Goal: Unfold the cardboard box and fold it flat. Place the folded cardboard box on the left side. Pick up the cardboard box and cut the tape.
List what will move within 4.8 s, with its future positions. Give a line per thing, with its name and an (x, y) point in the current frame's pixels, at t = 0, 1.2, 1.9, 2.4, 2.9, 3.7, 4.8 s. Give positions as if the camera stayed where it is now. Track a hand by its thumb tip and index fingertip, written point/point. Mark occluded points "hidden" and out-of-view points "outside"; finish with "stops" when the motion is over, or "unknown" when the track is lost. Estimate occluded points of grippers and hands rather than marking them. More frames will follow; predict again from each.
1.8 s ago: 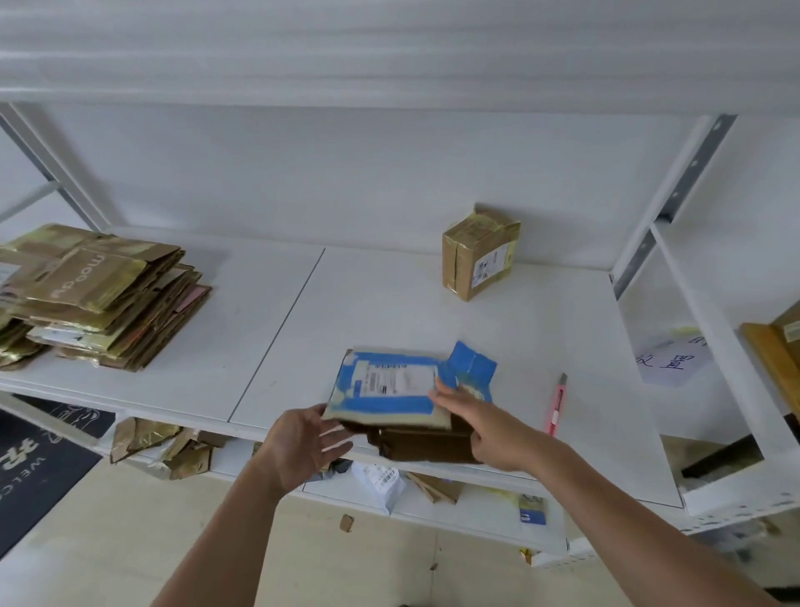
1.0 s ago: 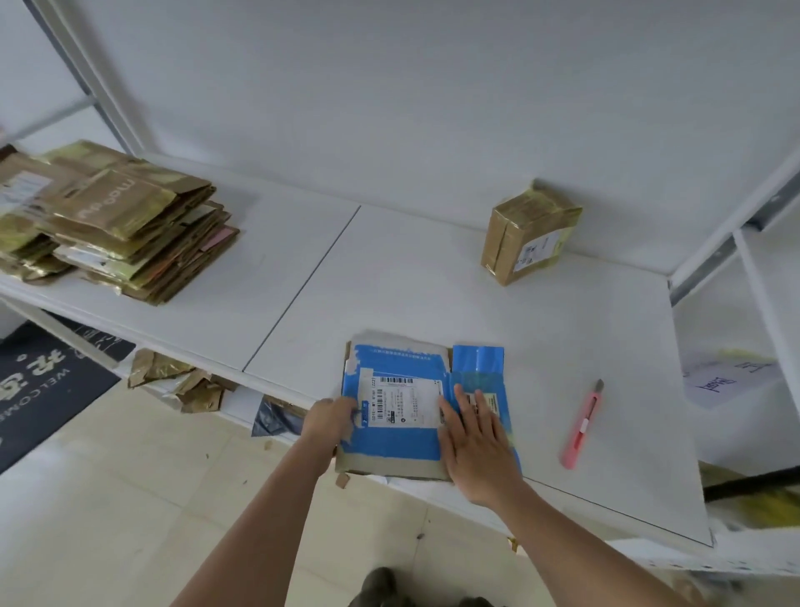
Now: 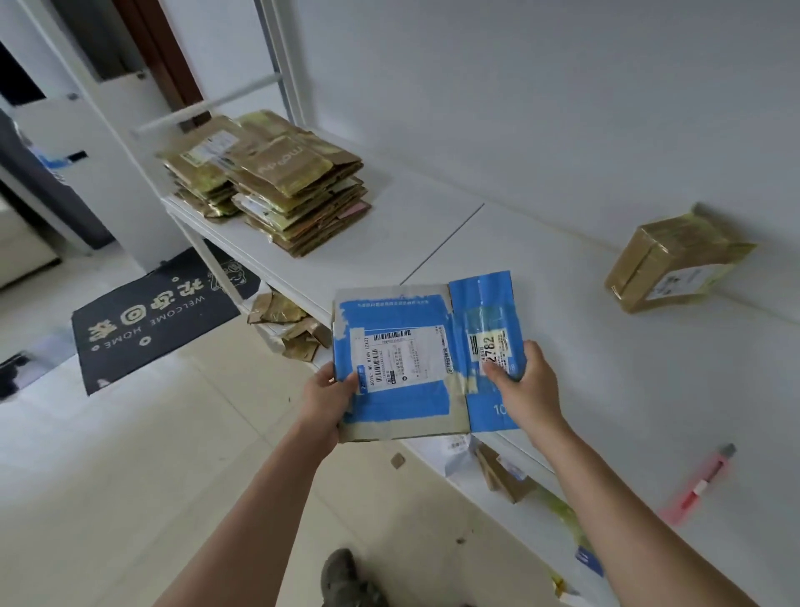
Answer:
blue cardboard box: (425, 358) (196, 124) (237, 151) (244, 165) (226, 140) (243, 131) (243, 131)
left hand: (356, 368)/(355, 362) (161, 163)/(137, 147) (214, 171)/(208, 139) (221, 186)/(230, 163) (209, 158)/(216, 136) (345, 240)/(368, 220) (555, 307)/(575, 272)
right hand: (484, 359)/(500, 355) (254, 106)/(257, 103) (259, 133)/(282, 134) (245, 172)/(274, 150) (234, 139)/(253, 115) (383, 267)/(419, 254) (651, 298)/(677, 280)

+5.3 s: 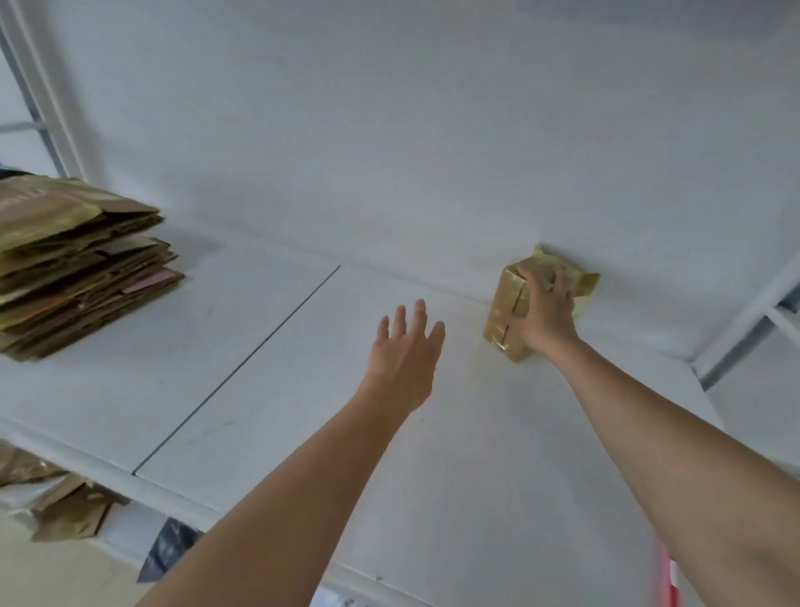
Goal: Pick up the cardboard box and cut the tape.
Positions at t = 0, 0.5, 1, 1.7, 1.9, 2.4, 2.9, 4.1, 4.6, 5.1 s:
small brown cardboard box: (531, 304) (465, 349) (454, 526) (483, 496) (495, 500) (491, 498) (461, 544) (449, 555) (445, 555) (441, 555)
pink utility knife: (669, 578) (669, 578) (669, 578) (669, 578) (669, 578) (662, 555) (614, 506) (550, 466) (547, 492) (559, 490)
left hand: (428, 359)/(435, 313) (470, 415)/(447, 329) (466, 466)/(434, 441) (471, 443)/(447, 391) (463, 449)/(464, 398) (455, 450)/(470, 406) (449, 477)/(461, 430) (425, 474)/(422, 461) (422, 468)/(412, 457) (422, 470)/(403, 456)
right hand: (496, 311)/(517, 270) (499, 367)/(488, 339) (539, 480)/(543, 430) (584, 513)/(571, 477) (663, 503)/(638, 467) (669, 536)/(662, 535) (533, 464)/(530, 465) (463, 445)/(481, 458) (456, 455)/(479, 465) (468, 448)/(490, 460)

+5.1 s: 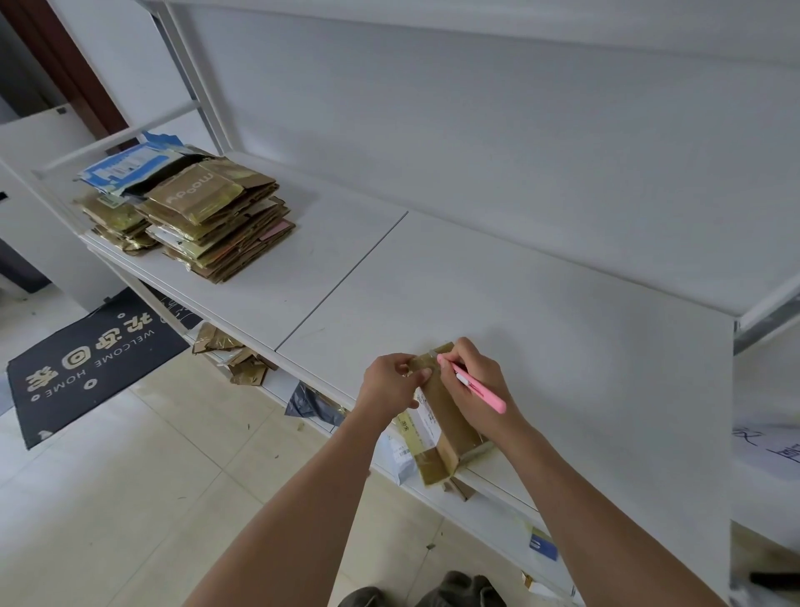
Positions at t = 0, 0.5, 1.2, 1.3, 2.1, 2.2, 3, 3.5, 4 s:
small brown cardboard box: (439, 419) (441, 416) (450, 416) (450, 417) (449, 407) (450, 406) (443, 404) (445, 395) (462, 415)
pink utility knife: (475, 386) (495, 410) (567, 514) (577, 524) (587, 417) (586, 421) (553, 455) (583, 490) (560, 468)
left hand: (424, 368)/(417, 360) (423, 369)/(416, 363) (424, 368)/(415, 361) (424, 368)/(415, 360) (459, 390)/(439, 340) (460, 389)/(439, 340) (442, 392)/(438, 339) (455, 376)/(409, 351) (457, 363)/(433, 349)
right hand: (442, 358)/(454, 367) (455, 382)/(468, 385) (495, 449)/(512, 472) (497, 456)/(516, 478) (532, 376)/(534, 382) (535, 382)/(536, 390) (507, 410)/(510, 425) (531, 440)/(531, 454) (535, 418)/(534, 430)

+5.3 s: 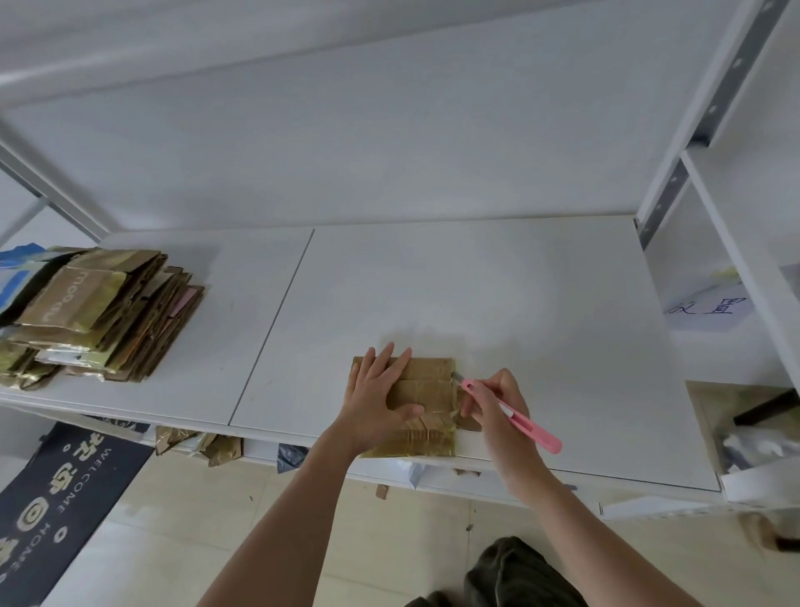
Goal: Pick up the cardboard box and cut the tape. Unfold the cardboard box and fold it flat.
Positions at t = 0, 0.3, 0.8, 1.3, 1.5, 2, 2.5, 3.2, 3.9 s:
small brown cardboard box: (411, 405) (413, 406) (421, 390) (404, 400) (397, 397) (385, 380) (388, 387) (403, 383) (427, 379)
pink utility knife: (511, 414) (512, 440) (557, 398) (533, 372) stops
left hand: (421, 402)/(407, 343) (421, 403)/(407, 344) (431, 372)/(387, 346) (384, 372)/(370, 381) (377, 391)/(373, 379) (371, 400)/(371, 354) (373, 403)/(364, 355) (383, 398)/(363, 355) (381, 376)/(378, 400)
right hand: (472, 385)/(478, 398) (472, 406)/(475, 417) (547, 374)/(546, 378) (453, 383)/(451, 351) (393, 376)/(421, 329) (377, 390)/(388, 328) (405, 393)/(394, 333) (433, 380)/(391, 321) (452, 384)/(446, 325)

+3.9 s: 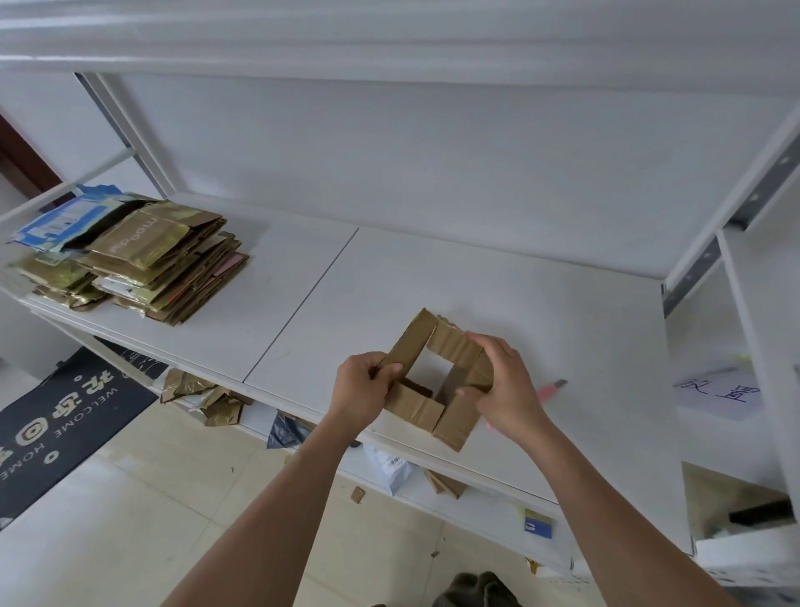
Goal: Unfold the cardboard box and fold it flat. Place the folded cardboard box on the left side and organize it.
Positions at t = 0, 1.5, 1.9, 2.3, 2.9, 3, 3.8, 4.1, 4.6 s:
small brown cardboard box: (435, 378) (392, 378) (384, 393) (380, 394) (381, 393) (378, 395) (246, 351) (125, 336) (62, 263)
left hand: (394, 365)/(387, 386) (344, 426)/(377, 386) (344, 449)/(378, 410) (368, 393)/(366, 366) (375, 401)/(368, 367) (370, 405)/(357, 370) (200, 378)/(166, 370) (64, 367)/(74, 376) (47, 275)/(51, 289)
right hand: (456, 389)/(464, 334) (455, 421)/(444, 403) (405, 382)/(406, 350) (391, 395)/(401, 367) (393, 393)/(406, 360) (390, 395)/(403, 362) (264, 371)/(307, 323) (166, 351)/(176, 310) (112, 273)/(122, 248)

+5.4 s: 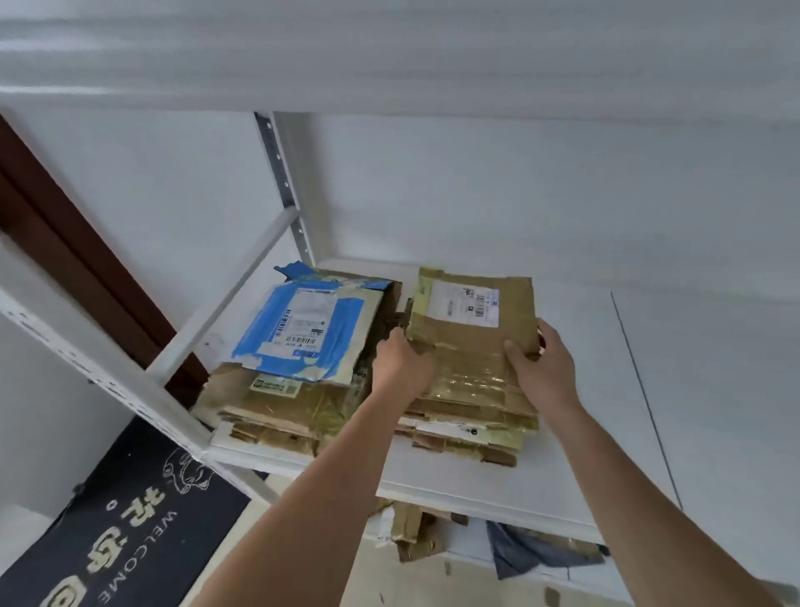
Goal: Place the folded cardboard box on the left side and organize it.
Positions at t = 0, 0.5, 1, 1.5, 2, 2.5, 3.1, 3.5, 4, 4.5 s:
blue cardboard box: (312, 323) (312, 323) (312, 323) (312, 323) (312, 323) (317, 338) (315, 345) (332, 339) (322, 345) (322, 351)
small brown cardboard box: (472, 342) (464, 365) (458, 364) (458, 370) (451, 359) stops
left hand: (425, 351)/(410, 335) (420, 373)/(444, 315) (444, 368)/(430, 321) (461, 372)/(433, 329) (427, 315)/(424, 289) (310, 365)/(311, 335) (306, 368)/(271, 336) (316, 356)/(267, 331) (333, 359)/(343, 335) (359, 368)/(353, 336)
right hand: (507, 340)/(528, 316) (493, 375)/(515, 353) (479, 354)/(488, 326) (483, 356)/(489, 332) (488, 324)/(497, 293) (353, 355)/(353, 322) (350, 376)/(352, 350) (361, 376)/(377, 338) (420, 352)/(430, 319) (419, 355)/(437, 328)

